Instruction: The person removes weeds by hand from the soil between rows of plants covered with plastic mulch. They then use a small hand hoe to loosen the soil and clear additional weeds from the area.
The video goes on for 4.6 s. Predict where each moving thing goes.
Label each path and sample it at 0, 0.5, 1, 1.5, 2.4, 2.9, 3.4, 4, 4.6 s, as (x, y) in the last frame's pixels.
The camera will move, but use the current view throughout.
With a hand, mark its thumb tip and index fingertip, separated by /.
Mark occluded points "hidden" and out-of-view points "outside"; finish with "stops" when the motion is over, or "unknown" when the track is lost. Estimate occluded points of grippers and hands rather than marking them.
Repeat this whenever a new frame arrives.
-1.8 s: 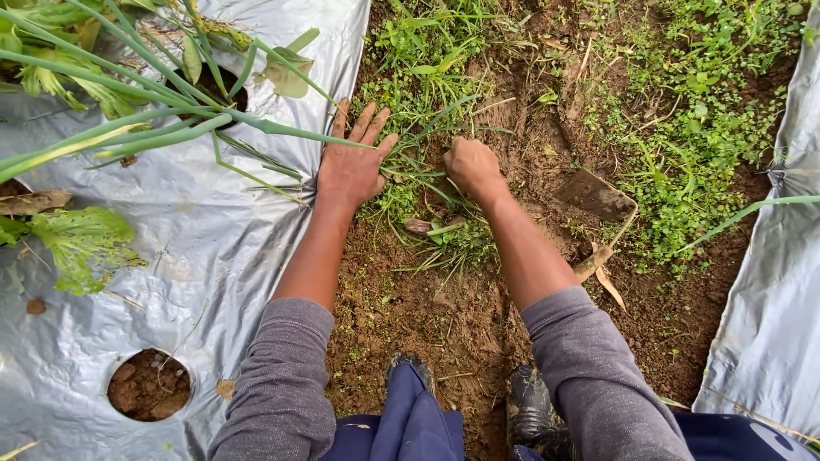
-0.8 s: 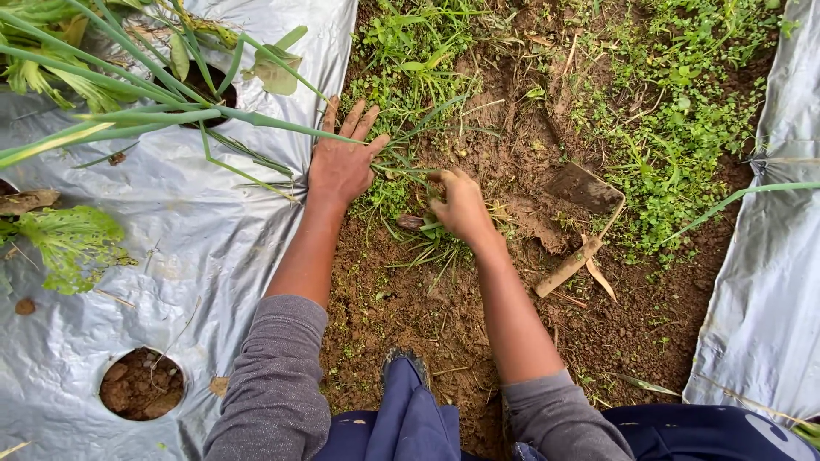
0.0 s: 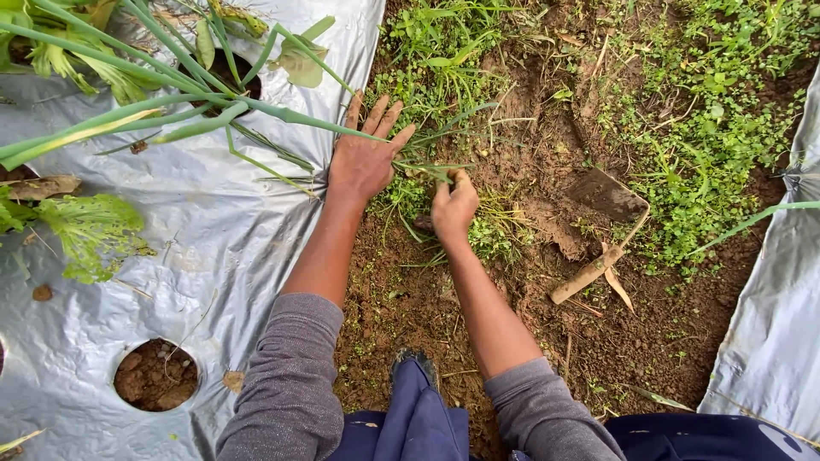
right hand: (440, 182)/(436, 179) (420, 212)/(422, 189) (435, 211)/(430, 195) (428, 210)/(427, 200) (430, 210)/(425, 204) (428, 220)/(419, 217) (411, 233)/(415, 208) (427, 204)/(422, 189) (414, 213)/(413, 197)

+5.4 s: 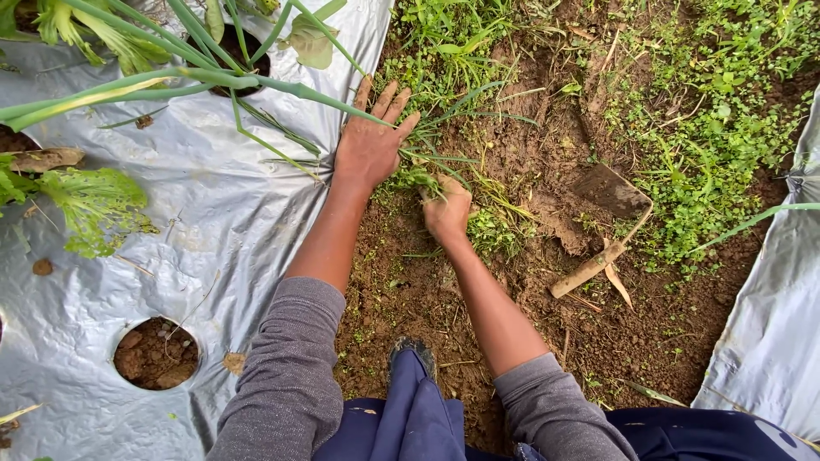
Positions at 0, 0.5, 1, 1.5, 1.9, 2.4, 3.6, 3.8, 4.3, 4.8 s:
bunch of small leafy weeds: (424, 183) (420, 177) (449, 198) (419, 185) (430, 210) (431, 188) (487, 175) (491, 227) stops
left hand: (401, 151)/(420, 116) (399, 150)/(421, 115) (399, 154)/(422, 115) (400, 152)/(422, 116) (402, 152)/(423, 116) (399, 149)/(421, 117) (401, 149)/(422, 117) (403, 154)/(423, 117) (391, 183)/(398, 165) (299, 183)/(277, 151)
right hand: (424, 195)/(422, 179) (405, 190)/(426, 174) (444, 200)/(454, 195) (408, 189)/(420, 177) (414, 221)/(420, 206) (419, 196)/(426, 194) (465, 178)/(482, 165) (508, 235)/(514, 211) (517, 229)/(533, 204) (416, 219)/(422, 205)

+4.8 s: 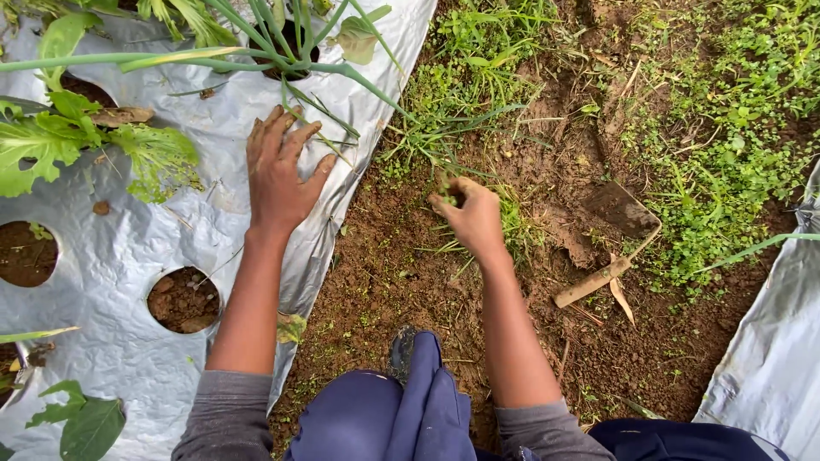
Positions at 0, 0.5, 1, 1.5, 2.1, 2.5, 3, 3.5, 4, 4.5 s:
left hand: (332, 158)/(318, 126) (353, 165)/(332, 130) (349, 171)/(333, 130) (353, 163)/(329, 129) (361, 167)/(329, 144) (358, 160)/(331, 136) (358, 166)/(332, 138) (357, 168)/(334, 138) (355, 169)/(334, 135) (364, 167)/(341, 136)
right hand: (433, 205)/(440, 194) (401, 180)/(403, 174) (380, 177)/(395, 158) (399, 184)/(402, 177) (424, 180)/(434, 178) (426, 181)/(435, 180) (512, 198)/(519, 194) (517, 216)/(545, 204) (396, 155)/(406, 133) (414, 155)/(422, 126)

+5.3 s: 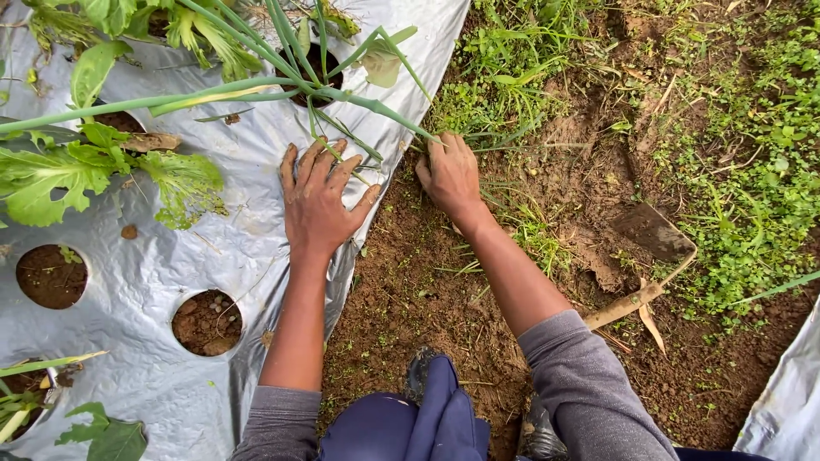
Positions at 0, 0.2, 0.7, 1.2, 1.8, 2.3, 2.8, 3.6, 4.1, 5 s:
long-bladed grass tuft with roots: (461, 145) (462, 146) (460, 149) (453, 142) (458, 155) (464, 170) (456, 175) (465, 156) (466, 172) (513, 151)
left hand: (389, 188)/(356, 168) (382, 186)/(358, 159) (386, 184)/(360, 160) (385, 183)/(352, 162) (384, 190)/(358, 160) (380, 189)/(357, 165) (381, 187)/(354, 164) (371, 183)/(355, 165) (435, 189)/(445, 152) (436, 171)/(444, 146)
right hand: (423, 159)/(431, 149) (427, 160)/(430, 151) (423, 165)/(435, 166) (437, 158)/(436, 151) (436, 167)/(436, 166) (426, 169)/(429, 184) (427, 175)/(426, 194) (444, 164)/(462, 169) (450, 179)/(470, 166) (519, 151)/(529, 168)

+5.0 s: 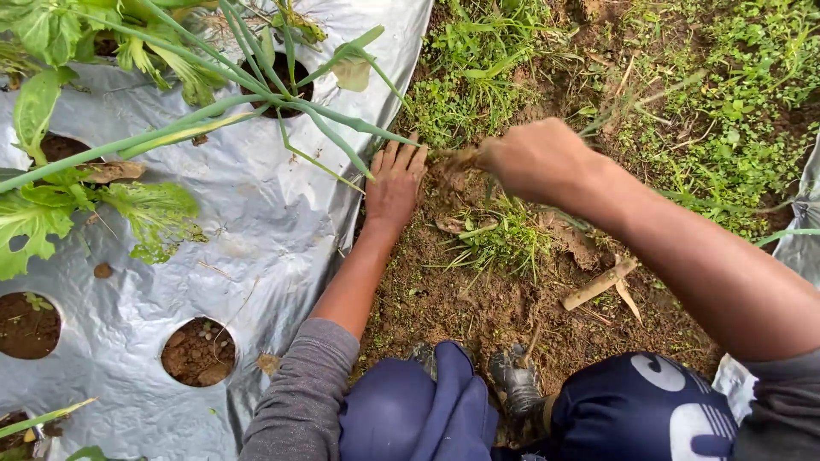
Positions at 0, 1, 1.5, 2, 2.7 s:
long-bladed grass tuft with roots: (493, 155) (563, 215) (558, 228) stops
left hand: (416, 174)/(422, 148) (448, 197)/(477, 179) (465, 162)/(449, 149) (434, 168)/(432, 137) (426, 179)/(425, 136)
right hand: (499, 156)/(510, 171) (558, 221)/(561, 236) (553, 229)/(552, 235) stops

